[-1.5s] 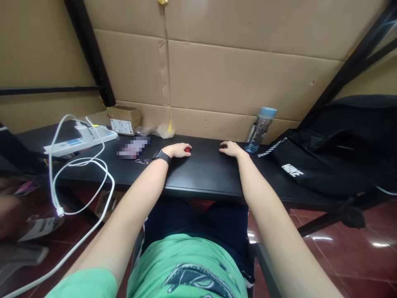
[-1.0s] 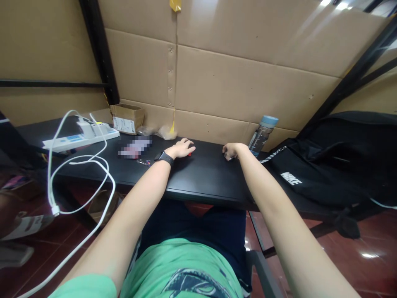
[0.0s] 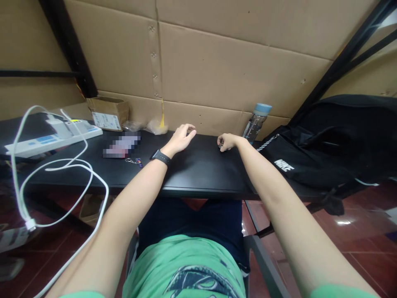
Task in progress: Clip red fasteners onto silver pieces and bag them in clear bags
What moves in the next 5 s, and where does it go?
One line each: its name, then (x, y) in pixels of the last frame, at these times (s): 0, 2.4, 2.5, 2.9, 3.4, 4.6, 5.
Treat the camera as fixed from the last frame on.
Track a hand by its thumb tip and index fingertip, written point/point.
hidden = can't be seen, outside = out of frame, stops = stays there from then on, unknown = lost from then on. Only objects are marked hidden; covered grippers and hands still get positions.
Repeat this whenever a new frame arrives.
stack of silver discs: (221, 146) (184, 140) (184, 137) (188, 141) (190, 145) (197, 142) (199, 144)
right hand: (221, 152)/(219, 146) (185, 142)/(181, 138) (188, 137)/(185, 136) (191, 141)/(188, 138) (190, 151)/(186, 138) (196, 150)/(191, 138) (197, 152)/(192, 141)

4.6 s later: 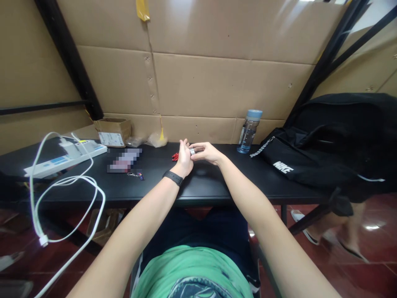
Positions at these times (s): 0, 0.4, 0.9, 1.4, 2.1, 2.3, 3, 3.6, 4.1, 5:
stack of silver discs: (193, 151) (195, 153) (197, 156) (221, 151) (224, 154) stops
right hand: (192, 159)/(188, 148) (193, 161)/(189, 151) (196, 163)/(191, 155) (222, 158)/(218, 154) (224, 159)/(220, 153) (225, 159)/(221, 151) (197, 165)/(198, 153) (196, 166)/(197, 156) (201, 166)/(199, 157) (206, 170)/(199, 161)

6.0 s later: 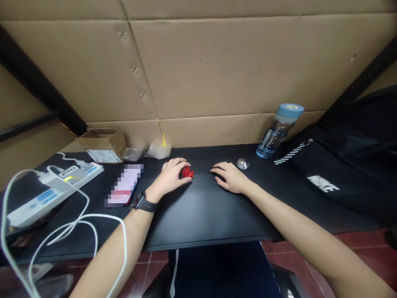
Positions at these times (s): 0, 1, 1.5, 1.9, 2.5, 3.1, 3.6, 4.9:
silver disc: hidden hidden (241, 158) (221, 165) (221, 174) stops
red fastener: hidden (191, 173) (198, 166) (214, 167) (219, 176) (216, 174) hidden (216, 175)
left hand: (191, 178)/(191, 166) (193, 174)/(192, 173) (199, 169)/(197, 168) (216, 169)/(215, 168) (217, 173)/(218, 173) (218, 174)/(218, 175) (216, 174)/(218, 173) (219, 180)/(220, 169)
right hand: (217, 177)/(211, 172) (244, 168)/(240, 159) (244, 164)/(242, 156) (228, 172)/(223, 156) (226, 183)/(223, 166) (223, 185)/(222, 169) (222, 183)/(220, 169) (223, 174)/(224, 177)

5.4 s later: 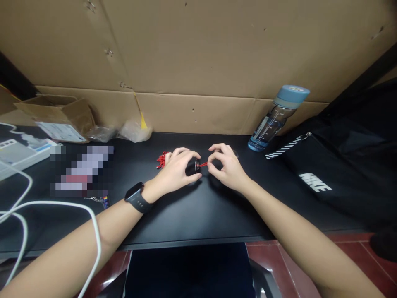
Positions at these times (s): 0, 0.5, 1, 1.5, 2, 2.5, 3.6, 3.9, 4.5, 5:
silver disc: (197, 166) (204, 150) stops
silver disc: hidden hidden hidden hidden (233, 151) (215, 156) (206, 160) stops
red fastener: (203, 165) (206, 147) stops
red fastener: hidden hidden hidden hidden (170, 158) (189, 151) (203, 161) (200, 161) stops
left hand: (199, 174)/(200, 159) (193, 169)/(196, 157) (167, 154)/(168, 150) (165, 161)/(164, 156) (171, 156)/(168, 159) (187, 153)/(185, 153) (201, 161)/(200, 163) (200, 161)/(199, 164) (202, 172)/(205, 153) (203, 169)/(205, 154)
right hand: (210, 165)/(209, 166) (211, 148)/(209, 147) (230, 160)/(225, 150) (232, 160)/(228, 152) (234, 161)/(231, 152) (216, 167)/(213, 148) (204, 176)/(205, 152) (202, 176)/(203, 153) (203, 168)/(209, 152) (206, 161)/(205, 165)

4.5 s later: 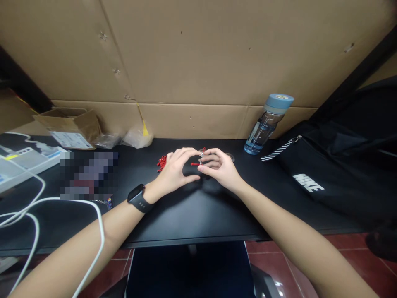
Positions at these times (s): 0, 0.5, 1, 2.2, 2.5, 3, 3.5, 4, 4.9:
silver disc: (200, 163) (200, 164) (200, 165) (203, 170) (195, 159) stops
red fastener: (195, 164) (194, 163) (194, 164) (205, 167) (195, 154) stops
small clear plastic bag: hidden hidden hidden hidden hidden hidden (135, 136) (144, 129) (206, 181)
left hand: (199, 174)/(201, 156) (200, 171)/(201, 157) (200, 171)/(202, 158) (199, 181)/(207, 169) (194, 175)/(199, 158) (177, 158)/(178, 152) (153, 150)/(147, 140) (143, 135)/(145, 123) (201, 189)/(206, 189)
right hand: (199, 169)/(205, 155) (201, 164)/(201, 167) (200, 166)/(202, 168) (208, 165)/(208, 167) (216, 158)/(214, 157) (206, 178)/(200, 173) (204, 187)/(198, 170) (205, 188)/(198, 171) (216, 162)/(210, 163)

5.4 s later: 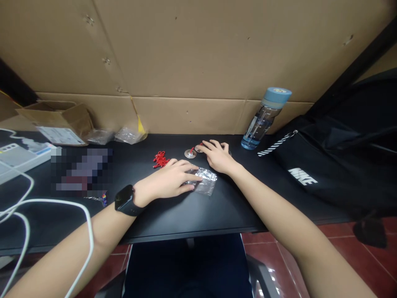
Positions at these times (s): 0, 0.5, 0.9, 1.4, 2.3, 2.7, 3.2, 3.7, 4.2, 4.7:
small clear plastic bag: (205, 181) (197, 176) (193, 171) (195, 171) (197, 174) stops
small clear plastic bag: hidden hidden hidden hidden (222, 130) (197, 152) (126, 126) (122, 133) (124, 131) (127, 132)
left hand: (194, 187)/(203, 180) (194, 185)/(201, 165) (192, 178)/(196, 156) (189, 179)/(191, 172) (191, 178)/(194, 174) (186, 154)/(191, 145) (119, 120)/(121, 119) (129, 137)/(130, 140) (131, 139)/(133, 140) (135, 147)/(137, 142)
right hand: (209, 155)/(197, 147) (210, 156)/(200, 150) (210, 166)/(200, 160) (207, 170)/(204, 168) (233, 135)/(234, 137) (212, 152)/(210, 154) (214, 152)/(211, 144) (211, 156)/(206, 152) stops

